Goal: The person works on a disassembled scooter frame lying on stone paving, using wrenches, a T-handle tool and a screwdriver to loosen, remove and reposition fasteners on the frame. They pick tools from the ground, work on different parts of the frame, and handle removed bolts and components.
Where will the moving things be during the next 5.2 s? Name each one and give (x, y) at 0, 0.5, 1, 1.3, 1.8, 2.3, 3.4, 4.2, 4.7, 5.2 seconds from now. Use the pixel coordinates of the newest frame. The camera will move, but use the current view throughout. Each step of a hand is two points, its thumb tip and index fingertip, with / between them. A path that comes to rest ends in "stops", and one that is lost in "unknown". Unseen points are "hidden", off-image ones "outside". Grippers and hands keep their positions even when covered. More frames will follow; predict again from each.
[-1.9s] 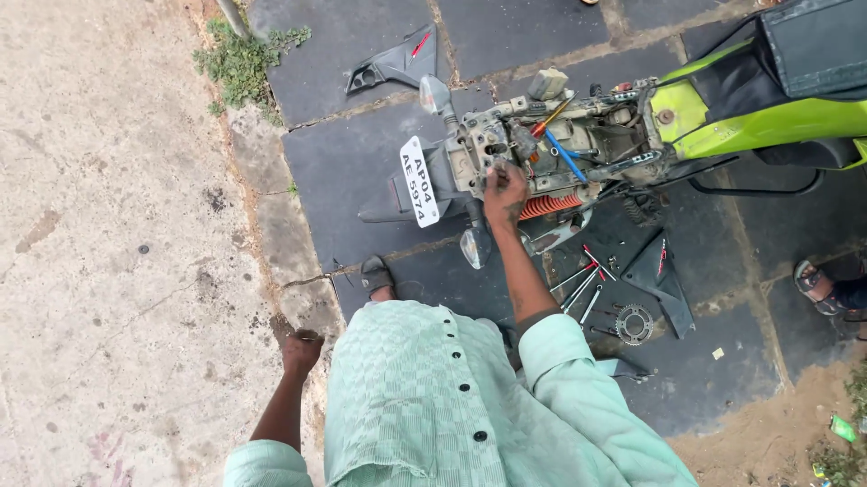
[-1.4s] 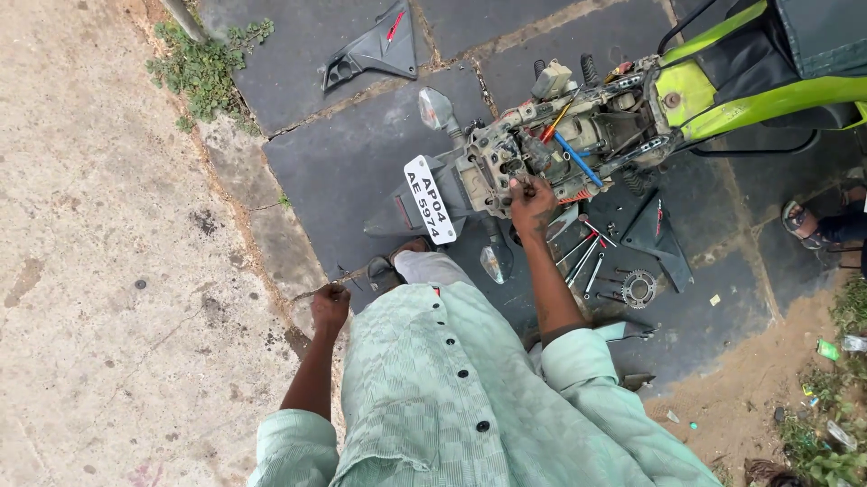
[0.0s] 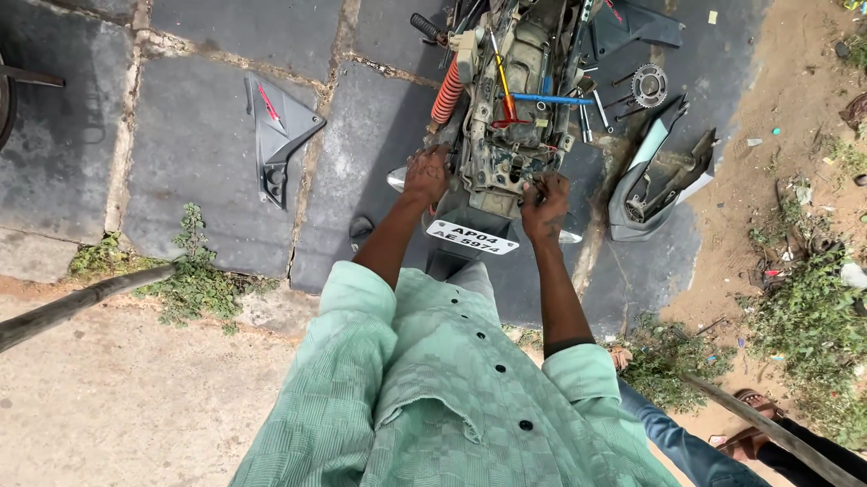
left hand: (444, 169)/(447, 144) (443, 174)/(451, 158) (444, 175)/(440, 178) (455, 171)/(433, 163) (443, 175)/(451, 166) (455, 167)/(437, 178) (530, 126)/(536, 106) (549, 121)/(549, 102) (497, 213)/(491, 214) (509, 199)/(486, 208)
right hand: (526, 184)/(537, 180) (524, 180)/(531, 172) (529, 185)/(529, 176) (526, 185)/(526, 175) (526, 184)/(528, 177) (529, 182)/(530, 177) (534, 186)/(534, 174) (540, 177)/(542, 171) (520, 184)/(523, 176) (527, 163)/(524, 168)

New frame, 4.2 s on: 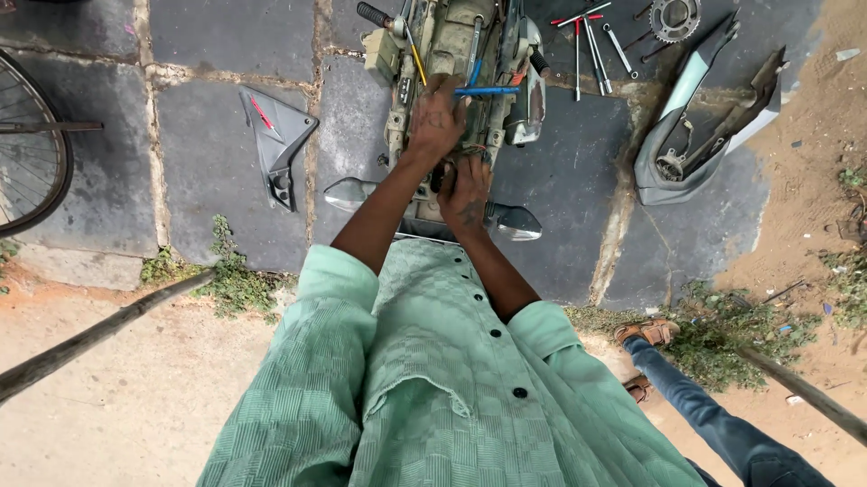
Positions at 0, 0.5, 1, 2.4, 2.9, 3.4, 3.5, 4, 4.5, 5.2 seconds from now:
left hand: (459, 104)/(460, 82) (425, 203)/(422, 203) (432, 189)/(414, 197) (435, 192)/(408, 197) stops
right hand: (450, 167)/(454, 160) (444, 172)/(451, 161) (444, 151)/(448, 154) (446, 163)/(456, 155) (396, 146)/(389, 140) (398, 147)/(381, 130) (396, 149)/(383, 138) (394, 155)/(389, 149) (393, 160)/(390, 156) (460, 135)/(462, 124)

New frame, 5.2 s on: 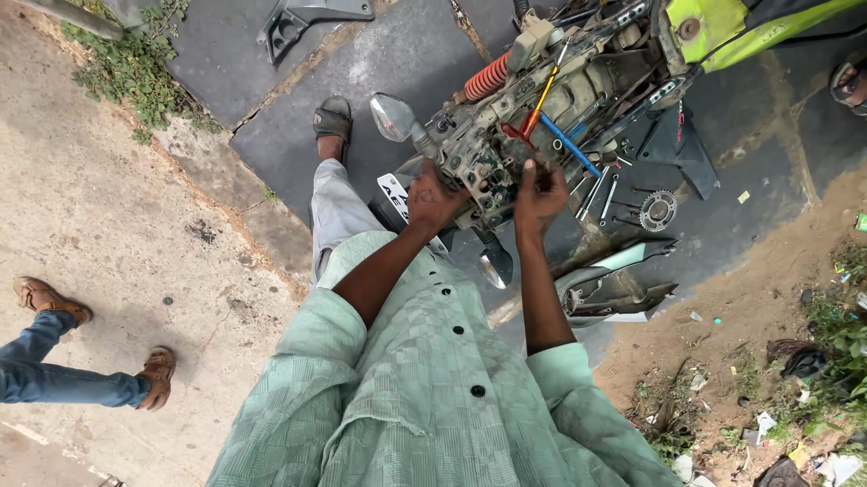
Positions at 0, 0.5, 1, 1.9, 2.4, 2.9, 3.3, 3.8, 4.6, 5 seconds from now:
left hand: (471, 191)/(438, 169) (437, 194)/(429, 184) (442, 127)/(439, 120) (429, 131)/(431, 113) (424, 121)/(428, 113) (432, 118)/(432, 119) (417, 112)/(424, 126) (409, 107)/(417, 123) (398, 106)/(418, 116) (432, 123)/(419, 122)
right hand: (529, 162)/(535, 155) (461, 208)/(461, 213) (460, 202)/(460, 201) (420, 204)/(446, 203) (420, 203)/(447, 193) (420, 205)/(447, 194) (414, 208)/(437, 197) (414, 209)/(435, 198) (420, 214)/(439, 198) (425, 218)/(446, 206)

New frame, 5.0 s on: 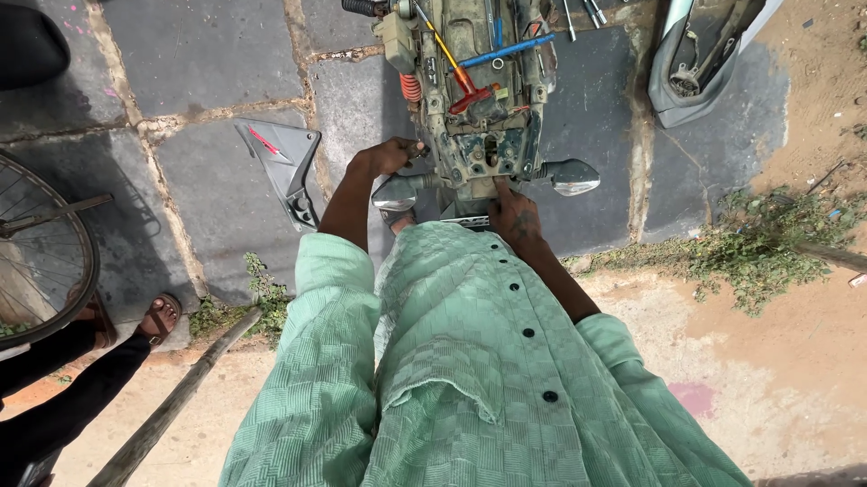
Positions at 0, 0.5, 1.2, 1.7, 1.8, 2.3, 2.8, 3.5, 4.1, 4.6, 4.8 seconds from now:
right hand: (493, 203)/(498, 178) (493, 204)/(497, 177) (492, 203)/(500, 168) (489, 203)/(498, 171) (489, 204)/(497, 170) (489, 204)/(500, 168) (484, 204)/(498, 170) (495, 163)/(491, 174) (471, 191)/(491, 169) stops

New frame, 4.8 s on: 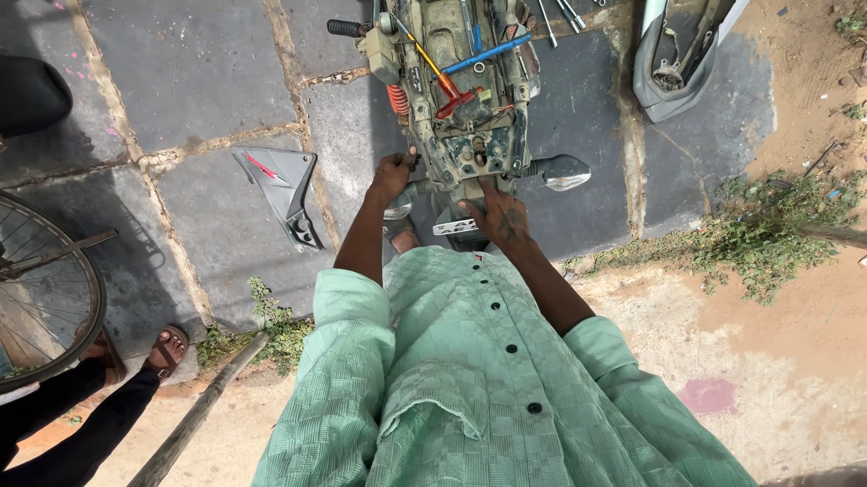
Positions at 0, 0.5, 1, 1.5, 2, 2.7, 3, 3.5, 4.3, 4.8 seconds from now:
left hand: (416, 147)/(414, 167) (416, 154)/(416, 172) (415, 155)/(415, 169) (414, 158)/(412, 170) (411, 155)/(405, 167) (418, 155)/(410, 168) (421, 164)/(412, 158) (409, 162)/(409, 159) (415, 146)/(421, 158) (421, 144)/(425, 158)

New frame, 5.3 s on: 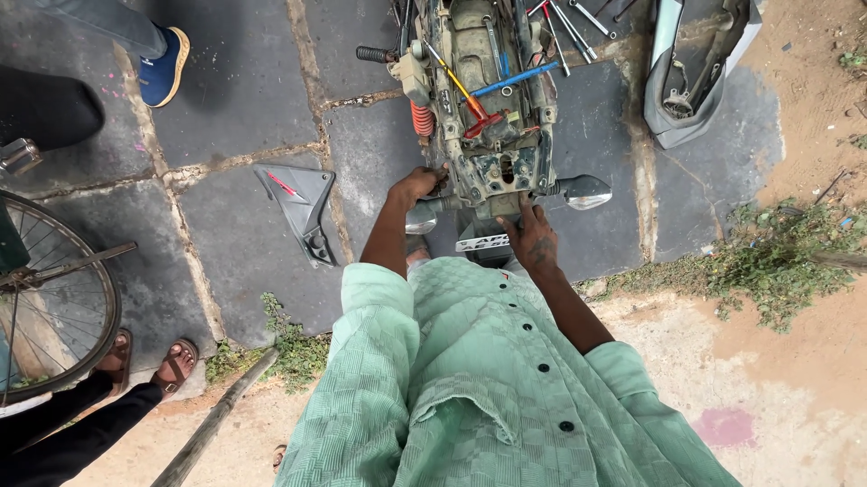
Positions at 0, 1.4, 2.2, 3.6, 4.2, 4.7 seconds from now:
blue T-handle wrench: (513, 80) (513, 80) (513, 80) (562, 78) (645, 76) (602, 117)
red and yellow T-handle wrench: (459, 87) (459, 87) (459, 87) (534, 106) stops
left hand: (447, 168)/(440, 176) (448, 172)/(439, 180) (463, 198)/(439, 178) (516, 140)/(510, 104) (528, 172)/(500, 117) (529, 159)/(531, 146)
right hand: (500, 221)/(523, 191) (515, 227)/(524, 191) (537, 201)/(542, 189) (578, 60)/(571, 52) (668, 43)/(699, 25) (607, 95)/(630, 51)

